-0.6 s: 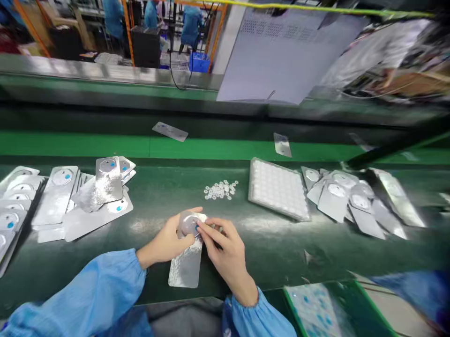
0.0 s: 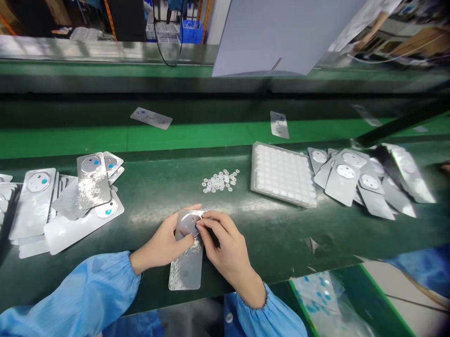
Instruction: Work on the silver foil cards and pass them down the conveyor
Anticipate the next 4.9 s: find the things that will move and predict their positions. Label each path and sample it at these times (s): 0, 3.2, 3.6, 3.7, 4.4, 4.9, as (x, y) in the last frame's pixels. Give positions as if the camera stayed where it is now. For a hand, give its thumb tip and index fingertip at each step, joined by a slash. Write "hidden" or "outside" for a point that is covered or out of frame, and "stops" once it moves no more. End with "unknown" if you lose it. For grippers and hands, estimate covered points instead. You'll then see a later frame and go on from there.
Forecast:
silver foil card: (151, 118) (74, 111) (158, 243) (149, 242) stops
left hand: (197, 237)/(202, 210) (90, 93)/(93, 98) (165, 213)/(167, 199) (161, 213)/(164, 202) (169, 216)/(169, 209) (170, 225)/(174, 204)

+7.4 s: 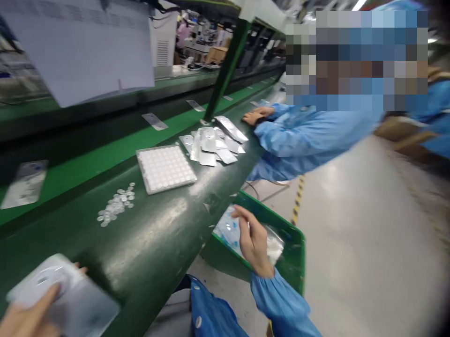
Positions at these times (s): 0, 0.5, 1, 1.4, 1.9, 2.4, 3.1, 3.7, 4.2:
silver foil card: (25, 183) outside outside (24, 335) (21, 332) (24, 329) (45, 327) (38, 329) (37, 334)

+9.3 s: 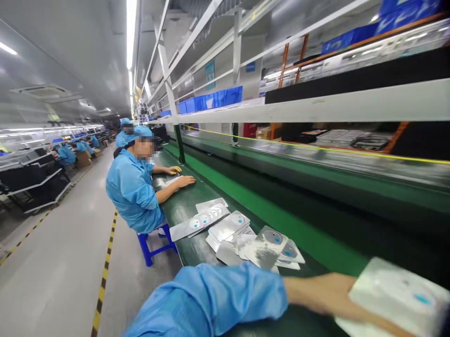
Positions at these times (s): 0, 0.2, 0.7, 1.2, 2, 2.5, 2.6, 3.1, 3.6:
silver foil card: (400, 304) (379, 314) outside outside outside outside outside outside outside

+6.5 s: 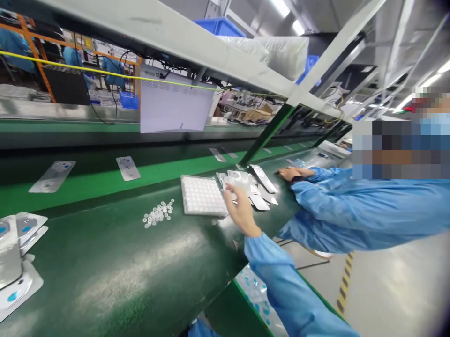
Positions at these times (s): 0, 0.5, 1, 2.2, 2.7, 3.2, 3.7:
silver foil card: (53, 176) (53, 176) (26, 170) (73, 263) (70, 262) (76, 267) (74, 272)
right hand: (225, 190)/(223, 187) (165, 262)/(156, 263) (169, 252)/(160, 254) (127, 239)/(118, 252) (117, 254)/(104, 253) (117, 255)/(107, 255) (116, 256)/(108, 257)

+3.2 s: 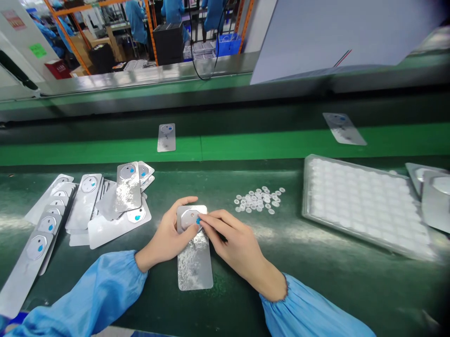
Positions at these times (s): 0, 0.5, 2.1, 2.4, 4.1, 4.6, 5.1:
silver foil card: (167, 137) (167, 137) hidden hidden hidden hidden (219, 244)
right hand: (207, 224)/(197, 219) (206, 224)/(198, 220) outside (399, 322)/(413, 327) (395, 257)/(395, 246) (265, 230)/(260, 216) (199, 229)/(204, 232)

